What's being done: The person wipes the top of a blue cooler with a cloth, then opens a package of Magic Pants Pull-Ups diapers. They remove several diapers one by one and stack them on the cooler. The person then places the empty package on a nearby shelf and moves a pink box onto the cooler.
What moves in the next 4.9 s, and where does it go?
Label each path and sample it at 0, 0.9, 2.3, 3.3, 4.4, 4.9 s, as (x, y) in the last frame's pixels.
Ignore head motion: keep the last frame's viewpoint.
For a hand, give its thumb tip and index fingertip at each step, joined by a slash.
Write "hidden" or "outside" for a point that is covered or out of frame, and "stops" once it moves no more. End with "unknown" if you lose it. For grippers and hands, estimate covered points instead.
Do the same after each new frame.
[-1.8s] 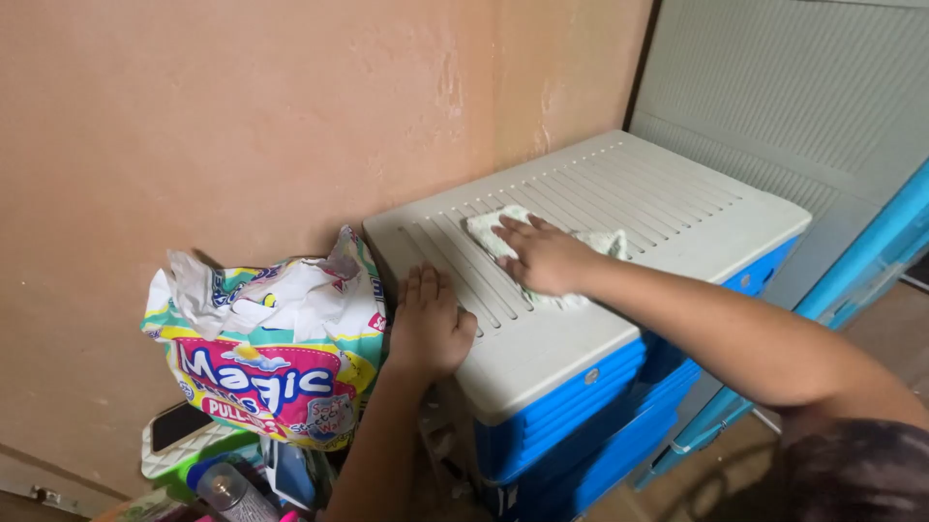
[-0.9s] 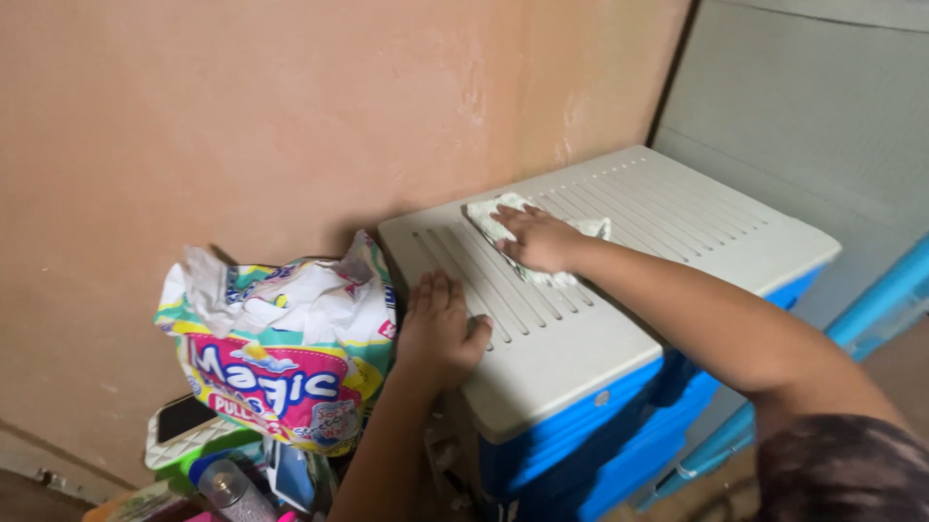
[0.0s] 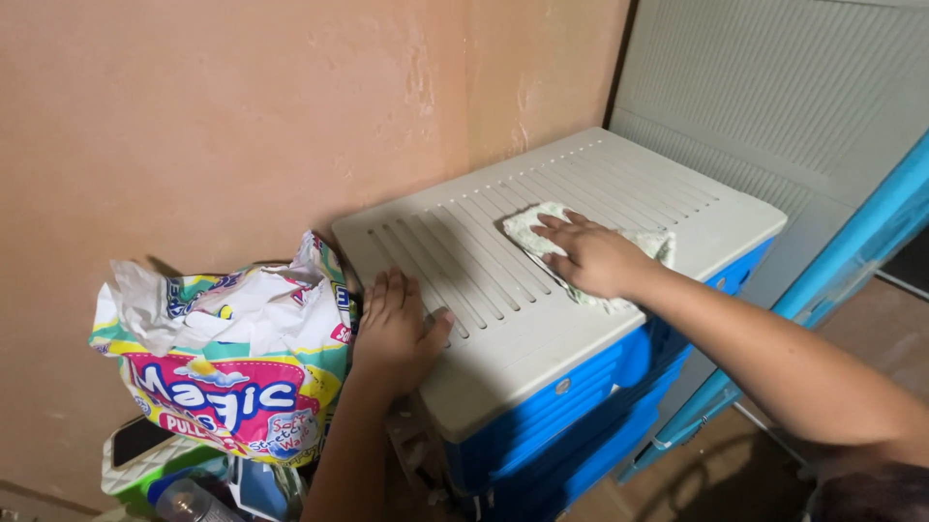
pale green and white cloth: (584, 254) (512, 194) (532, 211) (634, 211) (553, 165) (615, 199)
left hand: (452, 316)/(412, 282) (450, 319)/(412, 280) (457, 318)/(414, 283) (455, 263)/(427, 238) stops
right hand: (546, 257)/(535, 230) (480, 197)/(478, 178) (500, 215)/(494, 194) (618, 205)/(608, 177) (523, 181)/(517, 161) (584, 224)/(575, 200)

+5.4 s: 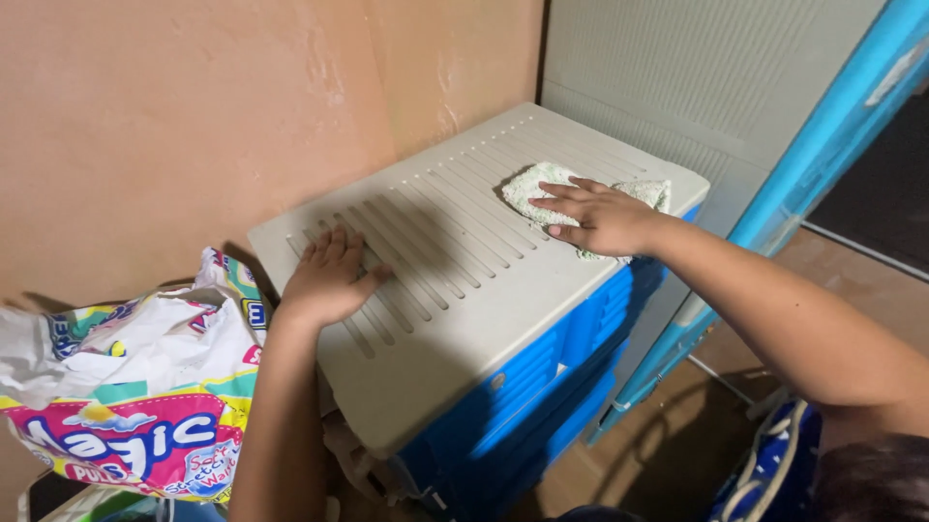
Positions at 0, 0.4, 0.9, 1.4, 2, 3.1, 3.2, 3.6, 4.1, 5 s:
pale green and white cloth: (578, 203) (526, 173) (483, 146) (544, 181) (614, 158) (526, 129) (534, 134) (610, 169) (637, 161) (536, 115)
right hand: (551, 229)/(533, 203) (498, 195)/(488, 174) (456, 164)/(447, 146) (525, 209)/(505, 184) (628, 169)/(604, 138) (503, 144)/(494, 130) (510, 150)/(501, 136) (581, 191)/(566, 169) (643, 172)/(626, 151) (537, 126)/(522, 112)

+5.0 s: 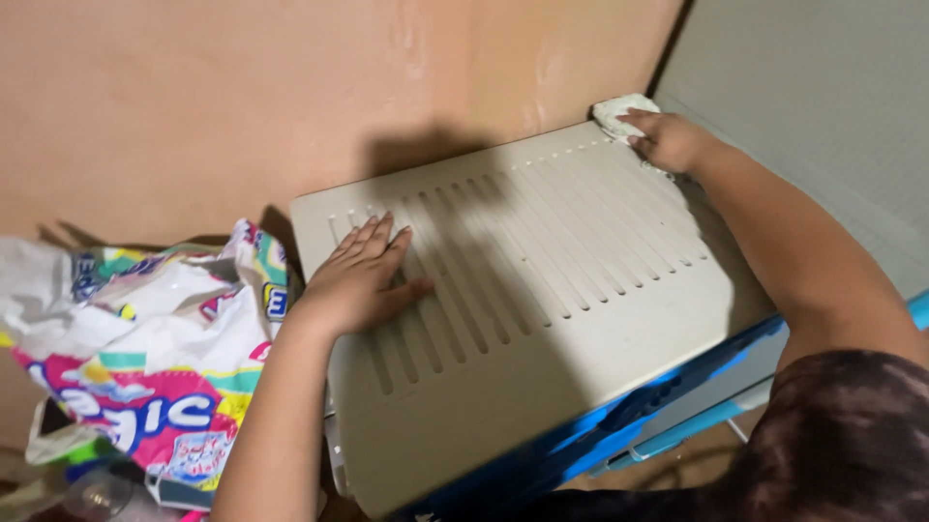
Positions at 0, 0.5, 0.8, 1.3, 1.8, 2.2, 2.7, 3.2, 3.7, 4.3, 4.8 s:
pale green and white cloth: (633, 123) (688, 185) (736, 243) (458, 363) (328, 513) (465, 444) (638, 347) (740, 296) (750, 262) (464, 356) (225, 503)
Magic Pants diaper package: (145, 355) (145, 355) (145, 355) (145, 355) (145, 355) (145, 355) (145, 355) (145, 355) (145, 355) (145, 355) (178, 355)
left hand: (429, 285)/(405, 236) (424, 280)/(401, 229) (419, 275)/(400, 225) (386, 294)/(374, 255) (341, 293)/(378, 275) (378, 314)/(373, 282) (385, 319)/(370, 284) (380, 318)/(368, 283) (383, 322)/(378, 298) (304, 362)/(314, 319) (1, 427)/(8, 380)
right hand: (630, 137)/(617, 117) (691, 199)/(667, 176) (739, 263)/(720, 232) (447, 384)/(432, 319) (350, 490)/(313, 462) (451, 452)/(438, 415) (602, 343)/(596, 321) (696, 284)/(690, 271) (718, 258)/(721, 233) (458, 341)/(449, 304) (327, 461)/(250, 441)

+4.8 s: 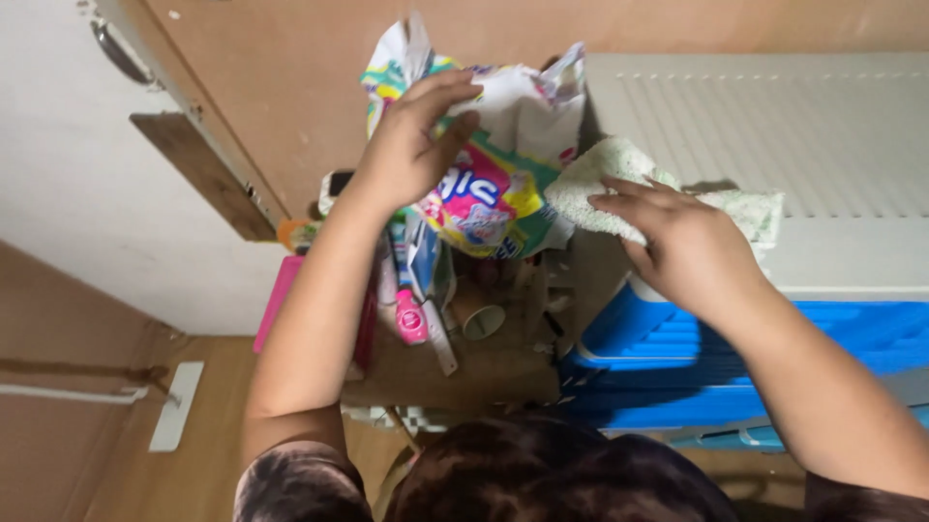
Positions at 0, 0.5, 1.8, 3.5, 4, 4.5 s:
pale green and white cloth: (653, 200) (423, 292) (309, 261) stops
Magic Pants diaper package: (479, 152) (467, 149) (470, 139) (784, 54) (763, 69) (786, 55)
left hand: (471, 120)/(480, 89) (356, 144)/(364, 118) (363, 86)/(360, 85) outside outside outside
right hand: (638, 242)/(596, 201) (430, 324)/(402, 316) (424, 137)/(440, 79) unknown

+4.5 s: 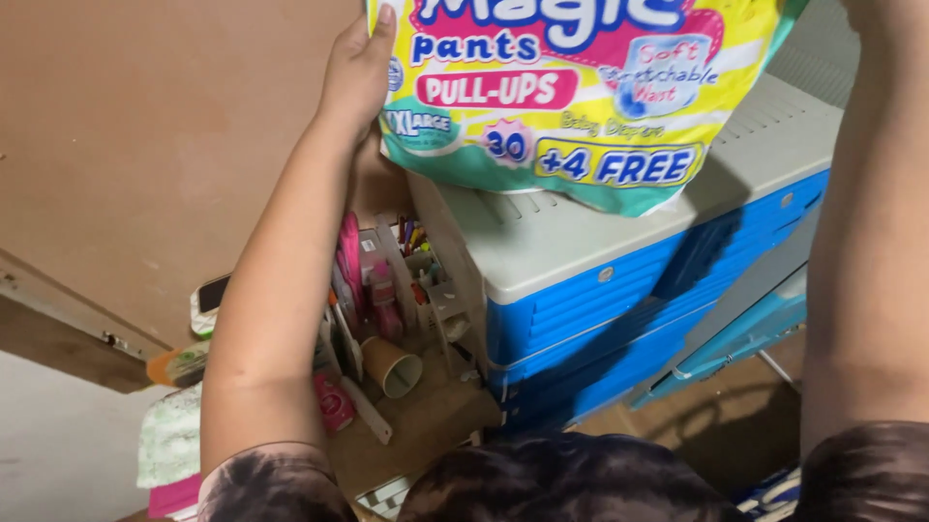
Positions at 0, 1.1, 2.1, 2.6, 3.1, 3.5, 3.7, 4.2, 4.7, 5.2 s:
Magic Pants diaper package: (559, 80) (526, 119) (527, 87) (526, 58) (523, 68) (535, 91) (537, 97) (533, 96) (524, 122) (523, 110)
left hand: (391, 12)/(410, 28) (398, 80)/(404, 66) (438, 73)/(441, 58) (428, 51)/(437, 57) (391, 33)/(401, 28) (399, 42)/(434, 49) (418, 43)/(449, 53) (395, 63)/(441, 77) (381, 99)/(419, 89) (426, 109)/(424, 79)

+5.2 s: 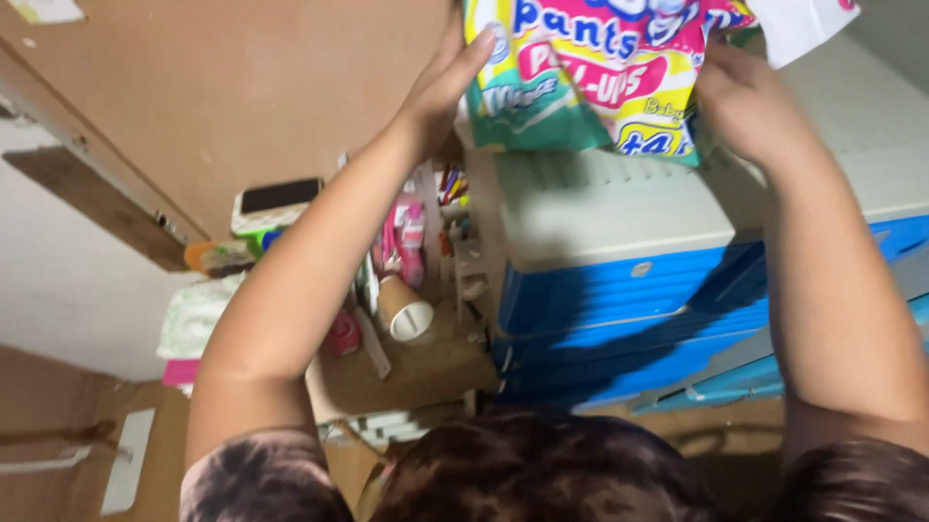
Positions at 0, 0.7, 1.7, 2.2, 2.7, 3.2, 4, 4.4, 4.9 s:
Magic Pants diaper package: (595, 61) (609, 23) (643, 51) (655, 20) outside outside (684, 24) (686, 25) (651, 94)
left hand: (488, 36)/(496, 4) (450, 6)/(464, 10) (655, 35)/(616, 8) unknown

